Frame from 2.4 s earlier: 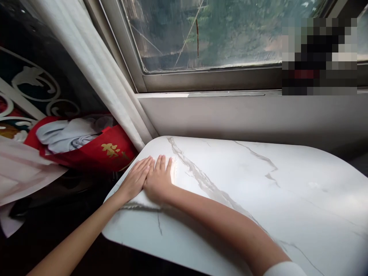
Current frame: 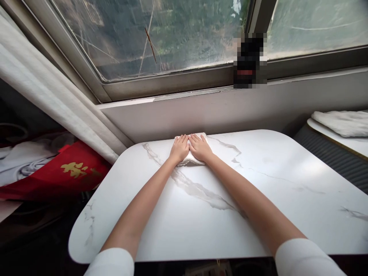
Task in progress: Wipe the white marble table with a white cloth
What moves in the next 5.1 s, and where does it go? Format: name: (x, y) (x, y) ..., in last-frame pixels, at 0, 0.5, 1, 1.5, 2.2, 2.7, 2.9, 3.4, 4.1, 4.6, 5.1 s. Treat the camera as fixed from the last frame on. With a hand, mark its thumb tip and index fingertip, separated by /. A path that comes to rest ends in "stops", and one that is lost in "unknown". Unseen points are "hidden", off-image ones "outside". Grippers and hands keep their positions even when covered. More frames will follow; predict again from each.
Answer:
white wiping cloth: (190, 151) (223, 230) (215, 157) (218, 146) (282, 224) (252, 150) (249, 142) (271, 160) (326, 192) (269, 141) (280, 152)
left hand: (187, 144)/(188, 137) (216, 212)/(215, 187) (212, 148)/(212, 140) (216, 139)/(214, 132) (281, 210)/(268, 183) (247, 141)/(243, 134) (246, 134)/(241, 128) (268, 150)/(259, 140) (326, 179)/(309, 161) (267, 133)/(261, 126) (278, 144)/(271, 135)
right hand: (191, 145)/(189, 137) (221, 220)/(211, 192) (216, 149)/(212, 140) (220, 140)/(216, 132) (282, 212)/(276, 188) (252, 143)/(245, 135) (250, 135)/(244, 129) (270, 153)/(261, 142) (322, 180)/(308, 165) (271, 134)/(263, 127) (281, 146)/(274, 138)

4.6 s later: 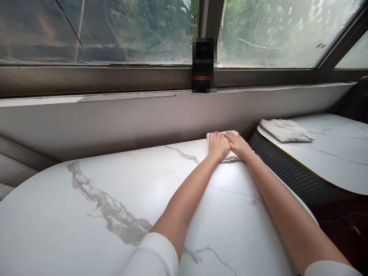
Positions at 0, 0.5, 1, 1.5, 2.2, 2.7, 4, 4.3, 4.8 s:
white wiping cloth: (228, 149) (237, 161) (252, 246) (213, 170) (202, 163) outside (154, 197) outside (117, 203)
left hand: (225, 141)/(221, 134) (234, 153)/(229, 143) (252, 230)/(243, 198) (209, 161)/(207, 150) (198, 155)/(195, 145) (191, 271)/(194, 227) (151, 185)/(153, 169) outside/(129, 245) (112, 191)/(119, 173)
right hand: (229, 142)/(223, 135) (237, 155)/(232, 146) (251, 235)/(245, 209) (213, 164)/(209, 152) (201, 157)/(197, 147) outside/(185, 240) (154, 190)/(154, 172) outside/(112, 267) (116, 197)/(118, 175)

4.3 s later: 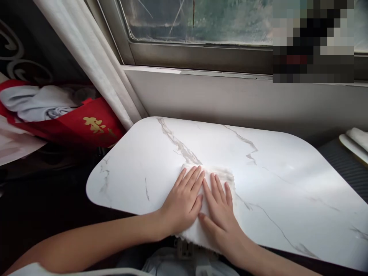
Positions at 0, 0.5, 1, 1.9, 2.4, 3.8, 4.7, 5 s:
white wiping cloth: (204, 207) (189, 151) (188, 128) (125, 177) (150, 128) (159, 152) (179, 154) (185, 202)
left hand: (200, 194)/(207, 174) (187, 142)/(190, 133) (188, 121)/(191, 117) (124, 164)/(134, 152) (151, 117)/(155, 116) (160, 143)/(165, 134) (179, 145)/(182, 135) (183, 189)/(191, 170)
right hand: (203, 208)/(202, 178) (191, 147)/(192, 134) (189, 125)/(191, 117) (117, 177)/(129, 155) (149, 124)/(155, 116) (160, 142)/(164, 133) (180, 147)/(183, 136) (184, 204)/(184, 175)

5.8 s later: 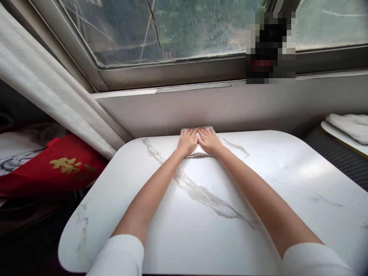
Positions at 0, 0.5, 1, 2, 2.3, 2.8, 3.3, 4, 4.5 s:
white wiping cloth: (198, 143) (205, 169) (241, 272) (225, 147) (252, 184) (280, 220) (254, 145) (319, 209) (336, 201)
left hand: (195, 136)/(196, 130) (204, 160)/(204, 149) (239, 257)/(238, 219) (224, 141)/(222, 133) (248, 174)/(242, 158) (279, 206)/(268, 181) (252, 138)/(248, 129) (320, 199)/(302, 173) (336, 191)/(320, 168)
right hand: (198, 139)/(197, 130) (206, 163)/(204, 149) (239, 261)/(235, 226) (227, 143)/(224, 133) (250, 178)/(242, 160) (277, 207)/(265, 182) (257, 139)/(249, 130) (320, 199)/(303, 175) (337, 190)/(320, 167)

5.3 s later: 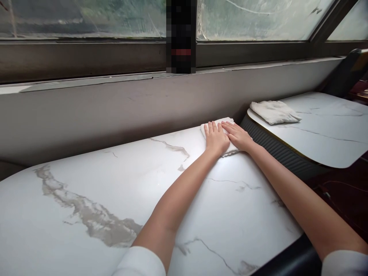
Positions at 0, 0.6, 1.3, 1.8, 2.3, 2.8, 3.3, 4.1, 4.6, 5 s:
white wiping cloth: (227, 138) (255, 220) (192, 139) (192, 177) (171, 247) (152, 153) (149, 174) (104, 229) (113, 162) (102, 186)
left hand: (225, 133)/(218, 124) (256, 211)/(246, 181) (188, 132)/(187, 125) (190, 168)/(187, 153) (170, 225)/(172, 194) (145, 143)/(147, 134) (143, 162)/(147, 149) (95, 213)/(103, 189) (103, 153)/(109, 143) (95, 175)/(100, 160)
right hand: (227, 133)/(220, 125) (256, 210)/(248, 184) (192, 135)/(188, 125) (192, 172)/(189, 155) (172, 234)/(160, 200) (149, 148)/(148, 135) (146, 168)/(145, 150) (96, 222)/(99, 192) (105, 156)/(107, 143) (94, 180)/(99, 161)

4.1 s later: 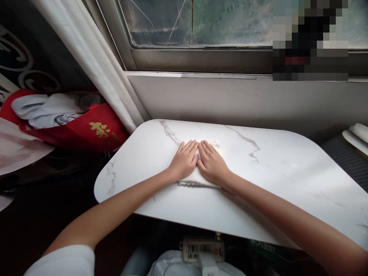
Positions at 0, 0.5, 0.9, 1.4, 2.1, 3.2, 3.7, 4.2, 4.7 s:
white wiping cloth: (197, 166) (198, 132) (192, 143) (166, 202) (178, 132) (123, 183) (148, 139) (152, 131) (131, 172)
left hand: (197, 154)/(199, 143) (196, 123)/(198, 119) (192, 134)/(194, 127) (166, 183)/(173, 165) (178, 125)/(180, 119) (123, 170)/(132, 155) (149, 129)/(154, 124) (153, 123)/(157, 118) (133, 160)/(141, 147)
right hand: (198, 158)/(198, 144) (198, 125)/(199, 118) (194, 136)/(195, 127) (167, 195)/(167, 167) (179, 126)/(181, 118) (115, 179)/(127, 158) (146, 133)/(151, 124) (151, 124)/(156, 117) (128, 168)/(136, 150)

